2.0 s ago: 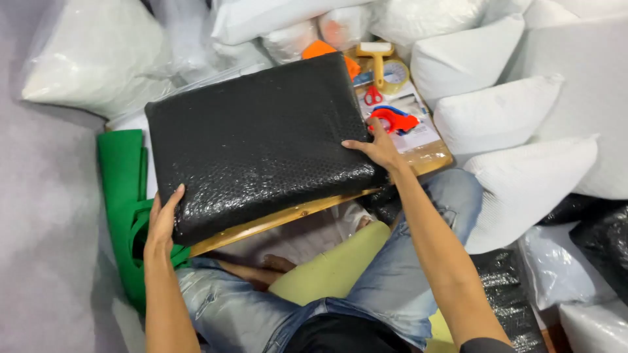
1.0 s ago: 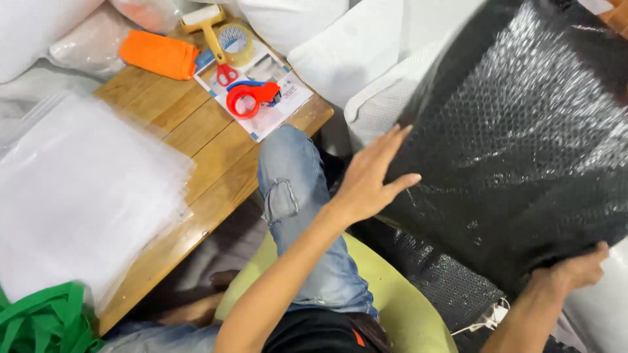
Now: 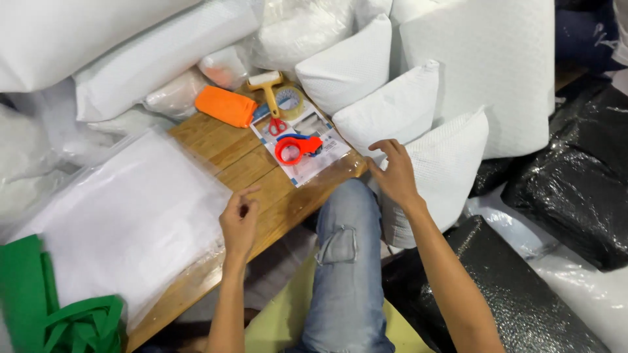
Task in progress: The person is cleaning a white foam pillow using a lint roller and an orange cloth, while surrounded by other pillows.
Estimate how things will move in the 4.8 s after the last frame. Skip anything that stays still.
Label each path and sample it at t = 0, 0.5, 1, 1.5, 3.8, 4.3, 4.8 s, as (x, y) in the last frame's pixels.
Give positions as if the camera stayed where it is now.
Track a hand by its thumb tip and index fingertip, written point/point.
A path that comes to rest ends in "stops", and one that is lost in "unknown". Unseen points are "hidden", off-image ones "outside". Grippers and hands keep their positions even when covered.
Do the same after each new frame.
white wave-patterned soft pillow: (391, 113) (391, 113) (391, 113) (391, 113) (262, 54) (117, 233) (158, 230)
white dotted soft pillow: (442, 176) (441, 171) (432, 164) (401, 168) stops
left hand: (254, 203)/(257, 190) (212, 235)/(214, 229) (214, 233)/(217, 230) (214, 234)/(217, 231) (249, 242)/(196, 192) (235, 225)/(240, 215) (280, 288)/(277, 266)
right hand: (367, 160)/(370, 149) (398, 174)/(399, 158) (388, 178)/(386, 164) (361, 148)/(369, 95) (286, 5)/(310, 39) outside (113, 287)/(94, 282)

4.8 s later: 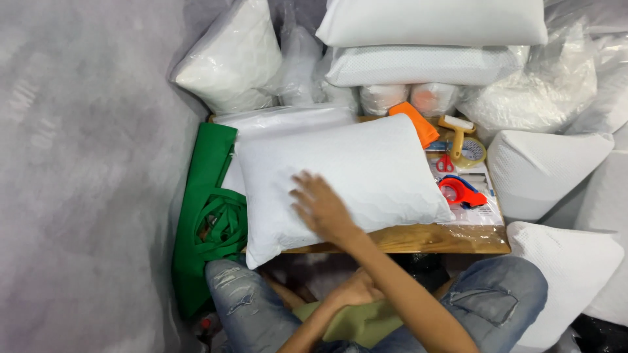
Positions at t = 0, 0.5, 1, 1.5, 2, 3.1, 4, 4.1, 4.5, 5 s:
left hand: (396, 293)/(395, 274) (321, 161)/(305, 143) (322, 169)/(307, 153) (314, 190)/(302, 171) (302, 242)/(305, 236) (333, 219)/(350, 210) (211, 199)/(234, 191) (215, 199)/(228, 193) (264, 178)/(245, 170) (261, 163)/(237, 175)
right hand: (298, 203)/(293, 191) (359, 158)/(374, 137) (357, 170)/(371, 150) (365, 164)/(377, 147) (364, 191)/(369, 171) (315, 254)/(312, 222) (265, 265)/(271, 256) (299, 198)/(301, 179) (361, 214)/(365, 206) (407, 188)/(428, 179)

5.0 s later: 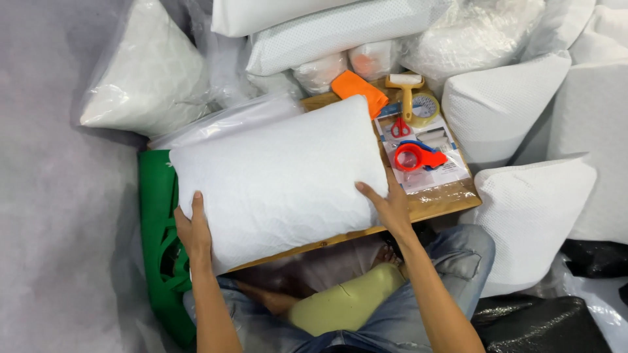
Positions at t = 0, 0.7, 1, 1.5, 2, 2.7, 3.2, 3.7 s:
white wave-patterned soft pillow: (283, 181) (277, 196) stops
white dotted soft pillow: (535, 216) (535, 219) (530, 215) (513, 212) (518, 219) (520, 179) (526, 174) (526, 174)
left hand: (197, 191)/(182, 205) (272, 171)/(257, 153) (276, 169)/(268, 155) stops
right hand: (350, 182)/(376, 162) (471, 197)/(498, 180) (484, 219)/(512, 195) (507, 198)/(498, 156) (511, 208)/(504, 206) (510, 181)/(513, 164) (486, 165)/(510, 141) (464, 158)/(476, 142)

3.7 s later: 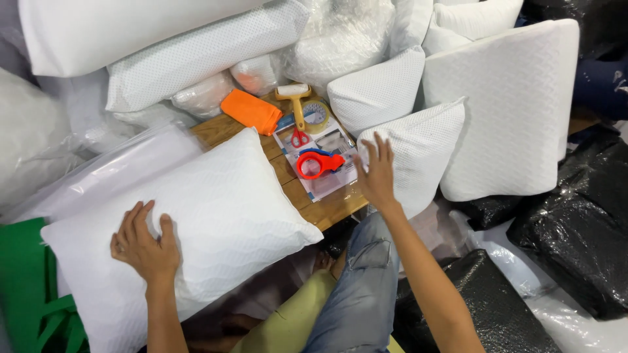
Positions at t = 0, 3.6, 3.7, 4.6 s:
white contoured foam pillow: (505, 110) (512, 111) (510, 105) (515, 131)
left hand: (163, 217)/(152, 205) (138, 246)/(115, 245) (142, 242)/(118, 242) (211, 232)/(179, 215)
right hand: (352, 157)/(360, 140) (464, 85)/(455, 89) (478, 82)/(468, 86) (555, 83)/(546, 68)

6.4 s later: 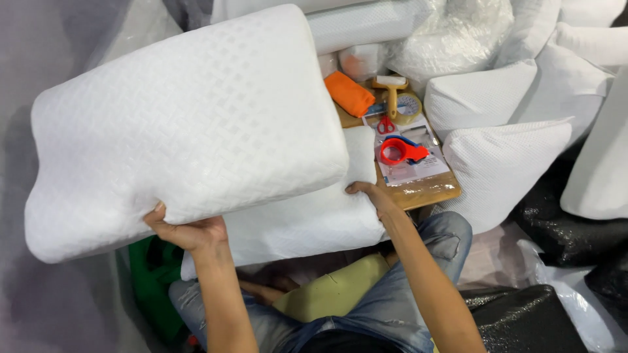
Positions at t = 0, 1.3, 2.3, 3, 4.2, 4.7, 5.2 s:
white wave-patterned soft pillow: (299, 221) outside (519, 230) stops
white contoured foam pillow: (186, 132) (234, 159) (263, 168) (279, 181) stops
left hand: (150, 191)/(152, 172) (214, 206)/(210, 183) (252, 217)/(243, 194) (263, 227)/(256, 215) (200, 211)/(189, 215) (255, 196)/(245, 180) (235, 189)/(213, 177)
right hand: (339, 195)/(356, 171) outside (569, 214)/(540, 198) (424, 193)/(425, 181) (351, 183)/(367, 165) (316, 183)/(318, 162) (337, 159)/(348, 138)

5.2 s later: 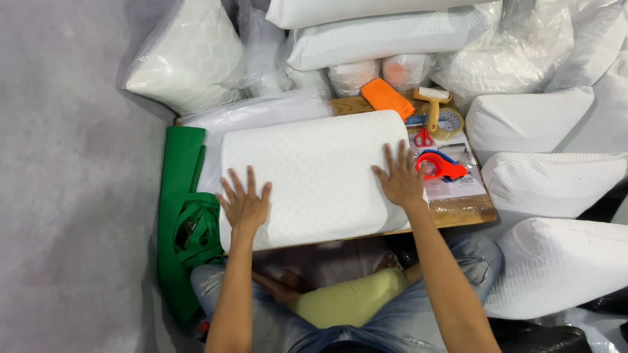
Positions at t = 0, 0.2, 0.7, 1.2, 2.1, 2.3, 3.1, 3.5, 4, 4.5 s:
orange cloth: (387, 99) (387, 99) (387, 99) (381, 98) (376, 90) (377, 98) (326, 168) (328, 171) (300, 140) (395, 119)
left hand: (269, 183)/(248, 169) (297, 167)/(279, 145) (269, 151)/(248, 141) (267, 160)/(251, 145) (269, 162)/(254, 146) (268, 161)/(254, 145) (322, 173)/(310, 173) (288, 167)/(281, 157) (287, 174)/(280, 156) (286, 175)/(279, 154)
right hand: (374, 165)/(386, 146) (354, 157)/(366, 133) (364, 140)/(381, 120) (393, 110)/(397, 103) (387, 97)/(394, 91) (391, 106)/(397, 97) (321, 212)/(328, 175) (325, 190)/(325, 176) (302, 163)/(290, 141) (397, 128)/(386, 114)

